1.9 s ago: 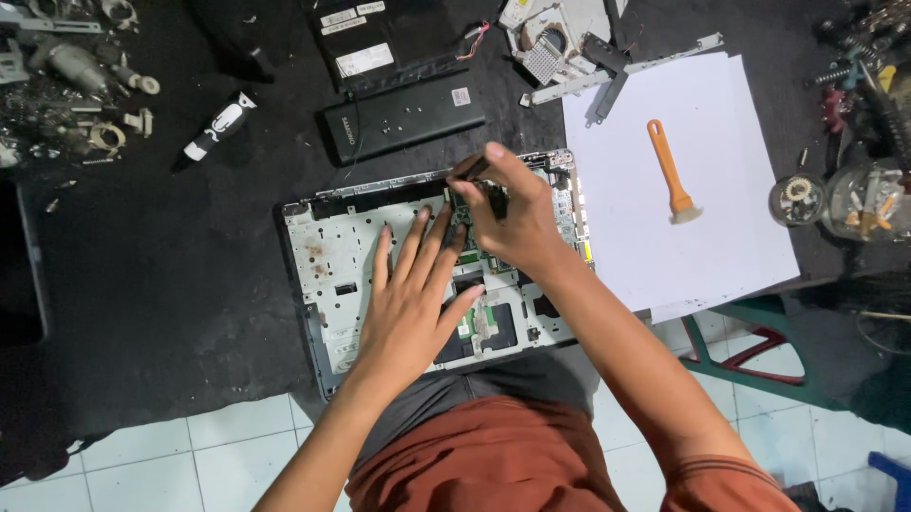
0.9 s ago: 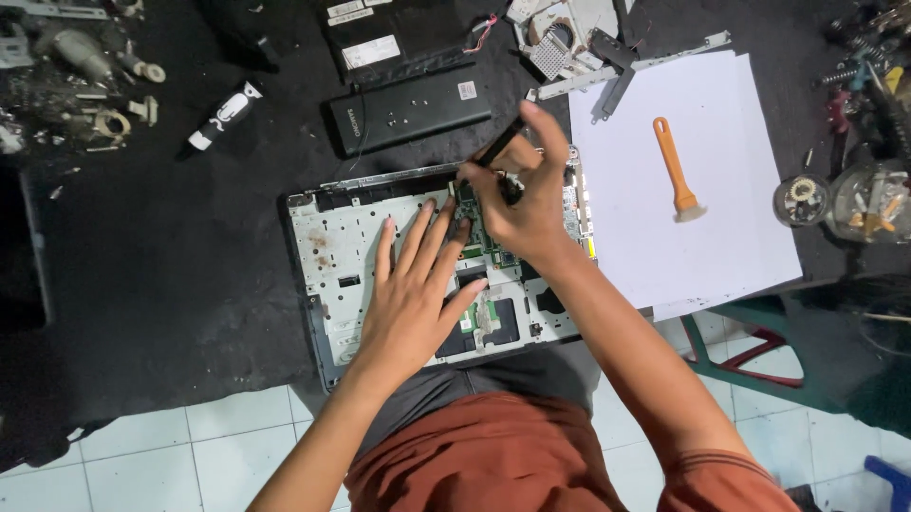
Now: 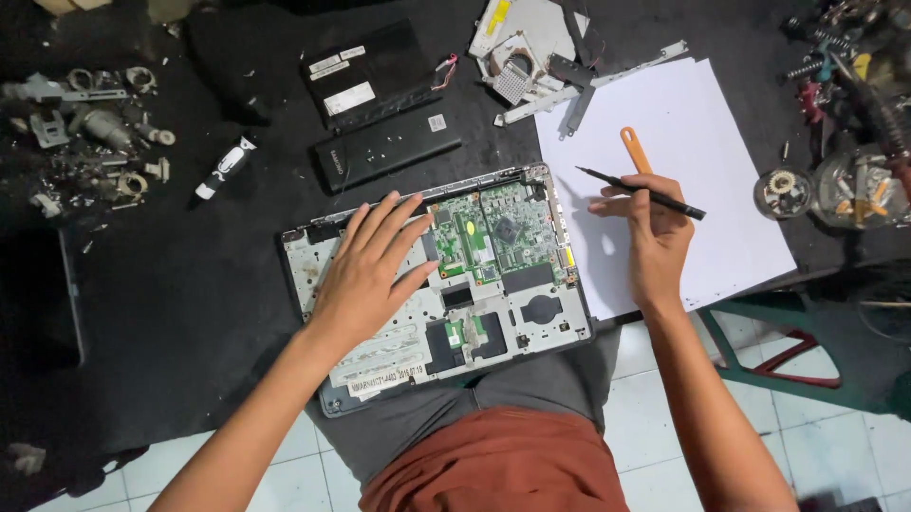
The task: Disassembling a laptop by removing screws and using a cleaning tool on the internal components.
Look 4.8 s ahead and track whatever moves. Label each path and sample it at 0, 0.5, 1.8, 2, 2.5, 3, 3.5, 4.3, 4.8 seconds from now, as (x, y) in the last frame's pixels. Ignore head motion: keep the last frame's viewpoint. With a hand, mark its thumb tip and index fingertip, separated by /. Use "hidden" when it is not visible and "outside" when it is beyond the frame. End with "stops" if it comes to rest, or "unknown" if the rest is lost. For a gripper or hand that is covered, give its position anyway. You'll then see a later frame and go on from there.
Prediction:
left hand: (437, 267)/(433, 219) (429, 261)/(432, 220) (440, 254)/(442, 218) (440, 253)/(447, 218) (419, 261)/(424, 228) (437, 250)/(443, 218) (428, 260)/(427, 226) (430, 259)/(430, 230) (441, 251)/(448, 219)

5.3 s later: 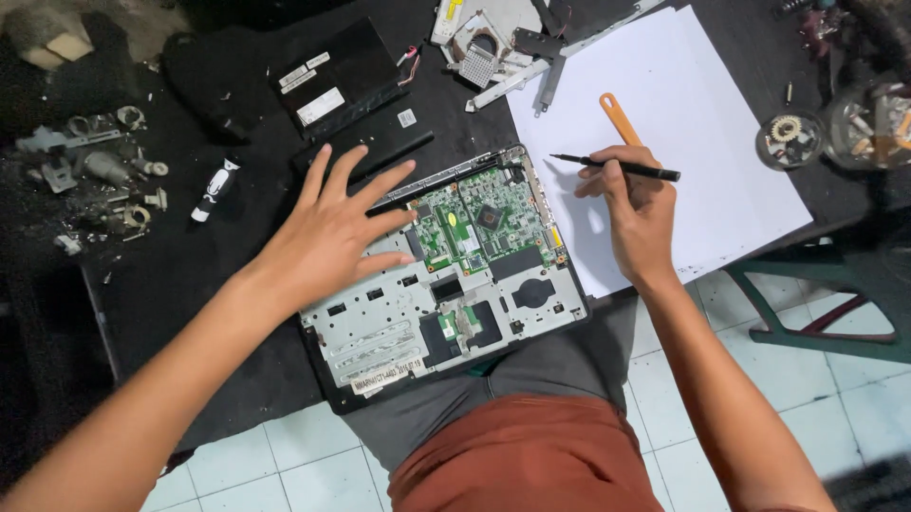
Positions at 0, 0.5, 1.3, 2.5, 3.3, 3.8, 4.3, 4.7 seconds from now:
black precision screwdriver: (615, 165) (614, 162) (617, 163) (619, 161) (619, 162) (572, 180) (555, 183) (557, 183)
left hand: (410, 259)/(406, 222) (410, 262)/(413, 219) (413, 262)/(409, 222) (423, 249)/(424, 212) (416, 248)/(425, 209) (435, 279)/(415, 217) stops
right hand: (611, 158)/(597, 157) (609, 157)/(594, 159) (611, 157)/(596, 157) (615, 156)/(599, 155) (614, 154)/(598, 152) (544, 192)/(549, 167) (519, 226)/(543, 175) (582, 183)/(589, 160)

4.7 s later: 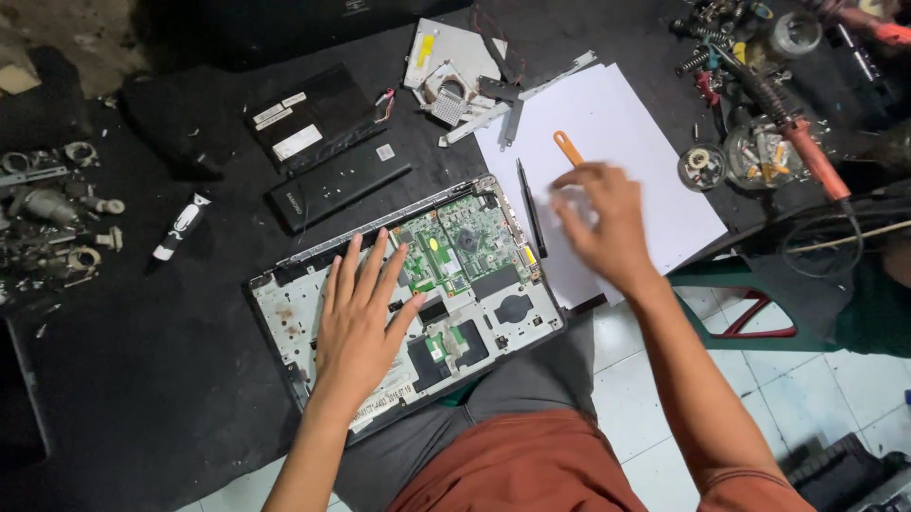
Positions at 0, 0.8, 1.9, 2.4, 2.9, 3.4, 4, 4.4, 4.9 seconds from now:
small orange-handled brush: (579, 164) (487, 221) (420, 254) (443, 232) (476, 214) (487, 265) (507, 298) (528, 189) (544, 195)
left hand: (424, 298)/(402, 245) (422, 297)/(392, 254) (419, 297)/(389, 268) (417, 295)/(394, 255) stops
right hand: (549, 206)/(552, 187) (471, 219)/(476, 225) (416, 245)/(416, 242) (437, 236)/(433, 233) (469, 244)/(462, 241) (484, 276)/(481, 279) (512, 305)/(510, 306) (523, 199)/(528, 198) (535, 197)/(534, 203)

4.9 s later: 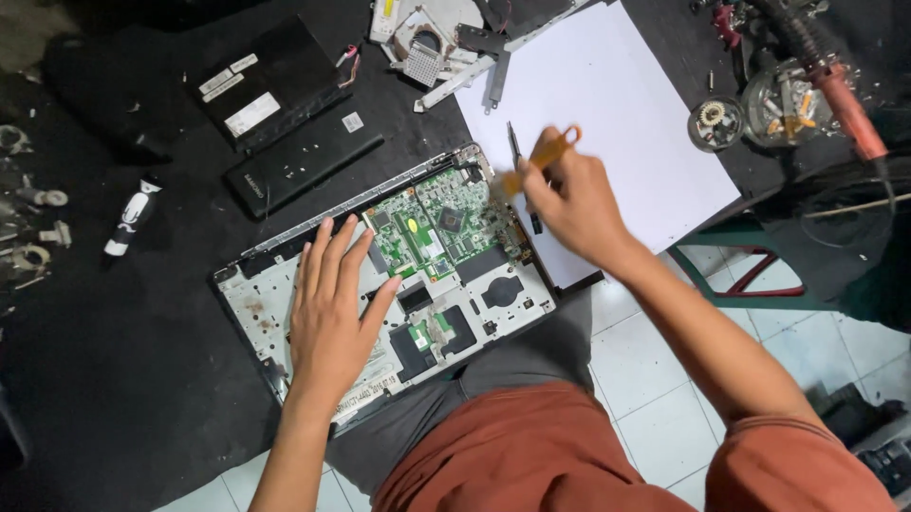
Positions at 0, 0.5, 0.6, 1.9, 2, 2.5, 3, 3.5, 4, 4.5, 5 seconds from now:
small orange-handled brush: (534, 164) (548, 276) (550, 283) (534, 263) (515, 293) (546, 291) (515, 322) (511, 310) (536, 301) (543, 297) (529, 309)
right hand: (524, 167)/(523, 174) (532, 271)/(534, 282) (536, 276)/(535, 289) (514, 278)/(516, 278) (500, 296)/(507, 294) (540, 293)/(507, 245) (505, 306)/(469, 280) (502, 301)/(461, 274) (530, 305)/(491, 270) (537, 300)/(499, 266) (526, 302)/(492, 265)

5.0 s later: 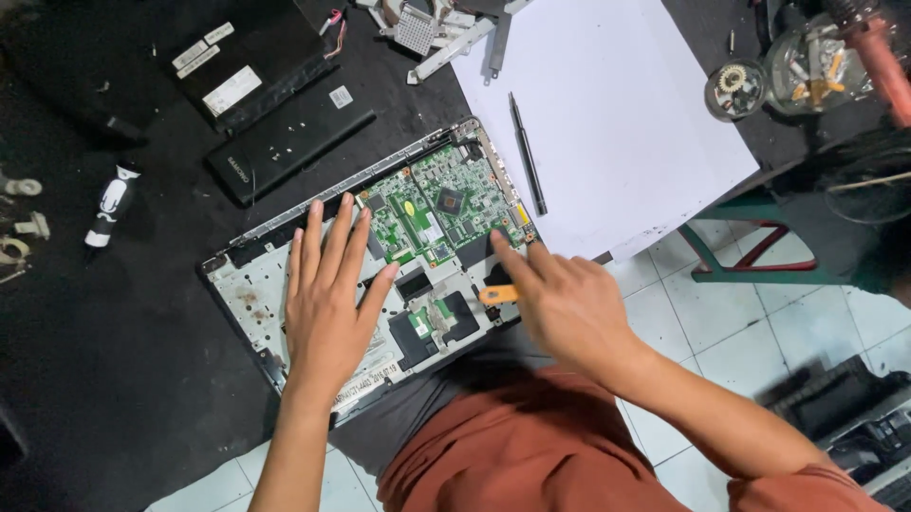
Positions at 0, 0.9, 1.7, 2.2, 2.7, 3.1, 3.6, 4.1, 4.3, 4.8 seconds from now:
small orange-handled brush: (532, 293) (515, 305) (528, 295) (532, 285) (536, 279) (540, 279) (543, 287) (529, 107) (535, 170) (474, 262)
right hand: (529, 285)/(493, 247) (513, 289)/(474, 274) (525, 277)/(499, 273) (531, 270)/(496, 255) (545, 274)/(514, 259) (545, 270)/(511, 252) (545, 275)/(523, 253) (519, 102)/(516, 113) (526, 160)/(528, 178) (469, 253)/(464, 268)

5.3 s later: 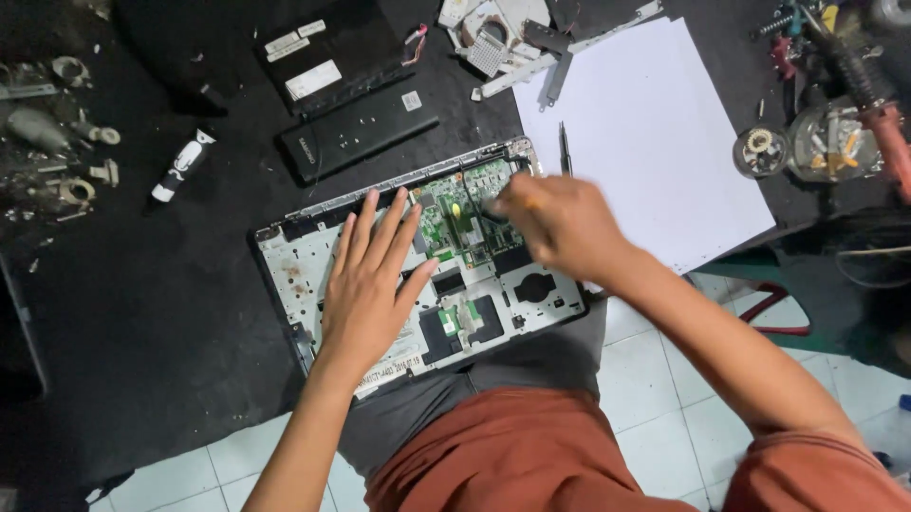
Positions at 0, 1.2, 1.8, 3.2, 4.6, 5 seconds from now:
small orange-handled brush: (521, 203) (520, 187) (469, 180) (526, 251) (663, 170) (663, 170)
right hand: (510, 218)/(504, 226) (505, 197)/(508, 207) (467, 185)/(470, 194) (520, 245)/(513, 255) (573, 326)/(585, 332) (555, 344)/(556, 350)

